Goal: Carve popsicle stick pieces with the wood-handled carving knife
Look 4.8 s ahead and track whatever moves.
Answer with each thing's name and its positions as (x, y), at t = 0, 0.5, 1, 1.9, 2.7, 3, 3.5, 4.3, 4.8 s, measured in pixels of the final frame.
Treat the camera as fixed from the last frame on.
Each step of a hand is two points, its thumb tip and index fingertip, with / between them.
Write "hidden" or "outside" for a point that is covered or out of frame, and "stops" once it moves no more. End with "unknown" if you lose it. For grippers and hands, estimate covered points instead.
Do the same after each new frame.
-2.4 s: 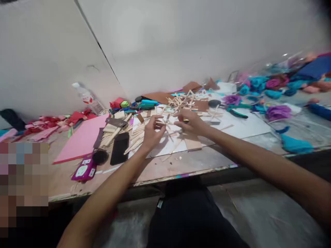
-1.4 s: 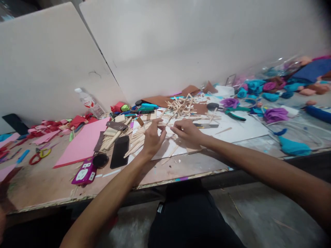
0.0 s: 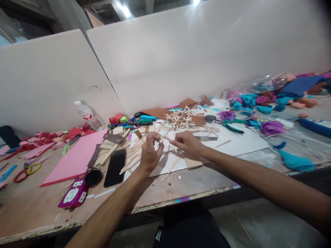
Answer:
left hand: (161, 142)/(159, 134) (162, 142)/(157, 132) (163, 142)/(156, 132) (162, 142)/(156, 131) (161, 143)/(156, 132) (162, 143)/(157, 132) (163, 144)/(158, 133) (148, 135)/(138, 123) (137, 134)/(131, 122)
right hand: (169, 141)/(179, 147) (169, 147)/(172, 146) (170, 147)/(164, 131) (172, 142)/(168, 126) (173, 139)/(169, 127) (171, 142)/(169, 142) (171, 142)/(169, 144) (202, 109)/(203, 101) (195, 115)/(196, 110)

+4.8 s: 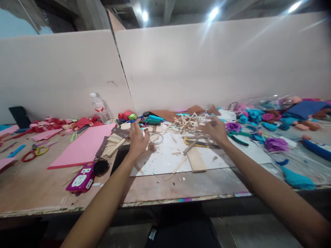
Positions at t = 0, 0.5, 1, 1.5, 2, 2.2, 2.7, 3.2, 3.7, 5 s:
short popsicle stick piece: hidden hidden hidden hidden hidden (179, 146) (190, 153) (174, 152) stops
left hand: (147, 131)/(143, 119) (147, 137)/(149, 126) (151, 147)/(149, 141) (151, 138)/(150, 138) (173, 142)/(170, 140) (177, 146)/(173, 147) (187, 160)/(188, 164) (192, 169)/(195, 164) (192, 171)/(193, 163) (168, 151)/(167, 152)
right hand: (204, 121)/(204, 117) (206, 119)/(209, 112) (196, 126)/(196, 119) (195, 128)/(194, 120) (188, 147)/(186, 145) (187, 150)/(186, 151) (191, 137)/(191, 139) (193, 148)/(198, 149) (189, 149)/(191, 152) unknown

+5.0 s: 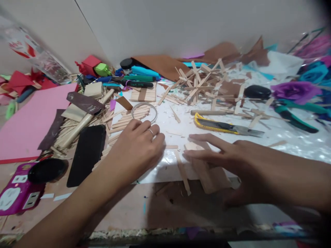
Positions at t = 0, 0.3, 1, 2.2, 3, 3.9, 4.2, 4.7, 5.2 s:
wood-handled carving knife: hidden hidden (208, 147) (224, 152) (209, 156) (263, 125) (231, 127) (218, 135) (235, 130)
flat wooden block: hidden (204, 165) (195, 157) stops
short popsicle stick piece: (171, 147) (171, 147) (171, 147) (182, 136) (190, 152) (188, 158) (188, 154) (187, 154) (190, 151)
left hand: (161, 143)/(159, 143) (165, 146)/(162, 147) (163, 146)/(162, 148) (174, 143)/(178, 143) (187, 163)/(197, 155) (182, 164)/(187, 164) (182, 161)/(186, 161) (180, 160)/(183, 162) (181, 159)/(185, 158)

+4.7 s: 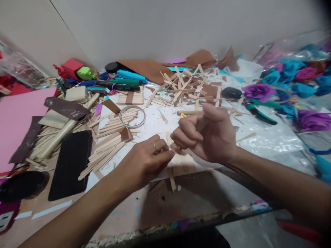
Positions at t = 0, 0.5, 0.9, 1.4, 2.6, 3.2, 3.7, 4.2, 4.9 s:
wood-handled carving knife: (195, 131) (209, 126) (210, 130) (210, 134) (201, 137) (197, 133) (199, 131) (207, 124) (203, 110)
left hand: (169, 159)/(172, 161) (170, 158)/(174, 157) (170, 159)/(175, 157) (172, 161)/(174, 160) (174, 161)/(176, 162) (169, 158)/(170, 161) (169, 157)/(166, 164) (169, 159)/(170, 164) (170, 157)/(177, 155)
right hand: (211, 88)/(207, 139) (233, 88)/(215, 137) (242, 92)/(217, 142) (233, 102)/(217, 146) (215, 105)/(205, 148) (216, 100)/(205, 145) (193, 122)/(191, 146) (194, 103)/(200, 140) (187, 100)/(194, 131)

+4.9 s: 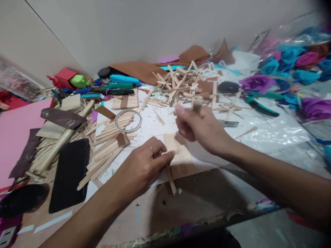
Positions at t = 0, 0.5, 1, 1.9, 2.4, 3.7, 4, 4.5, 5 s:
wood-handled carving knife: (195, 110) (179, 137) (178, 136) (214, 113) (206, 127) (197, 134) (198, 138) (197, 138) (217, 130)
left hand: (168, 161)/(175, 158) (167, 161)/(177, 156) (169, 162)/(176, 157) (169, 159)/(170, 157) (173, 151)/(165, 161) (171, 155)/(169, 160) (168, 162)/(176, 161) (185, 192)/(187, 165) (187, 192)/(187, 166)
right hand: (177, 101)/(189, 132) (175, 142)/(183, 146) (177, 143)/(180, 148) (238, 61)/(223, 130) (210, 96)/(216, 142) (217, 94)/(202, 149) (217, 108)/(200, 152) (215, 107)/(200, 152) unknown

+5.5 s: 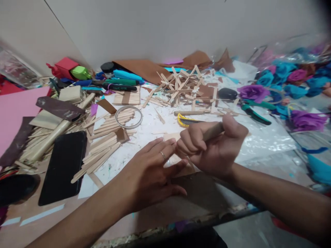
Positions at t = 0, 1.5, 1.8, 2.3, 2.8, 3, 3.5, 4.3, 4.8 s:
wood-handled carving knife: (210, 134) (208, 132) (208, 129) (207, 134) (202, 136) (201, 141) (234, 124) (204, 134) (204, 129)
left hand: (186, 196)/(187, 164) (187, 190)/(189, 163) (188, 191)/(189, 163) (187, 192)/(188, 164) (190, 193)/(185, 167) (189, 191)/(188, 165) stops
right hand: (247, 102)/(211, 148) (236, 99)/(211, 147) (232, 99)/(213, 143) (217, 107)/(213, 148) (208, 112)/(207, 152) (206, 118)/(205, 153) (249, 61)/(234, 141) (212, 109)/(208, 149) (231, 100)/(209, 145)

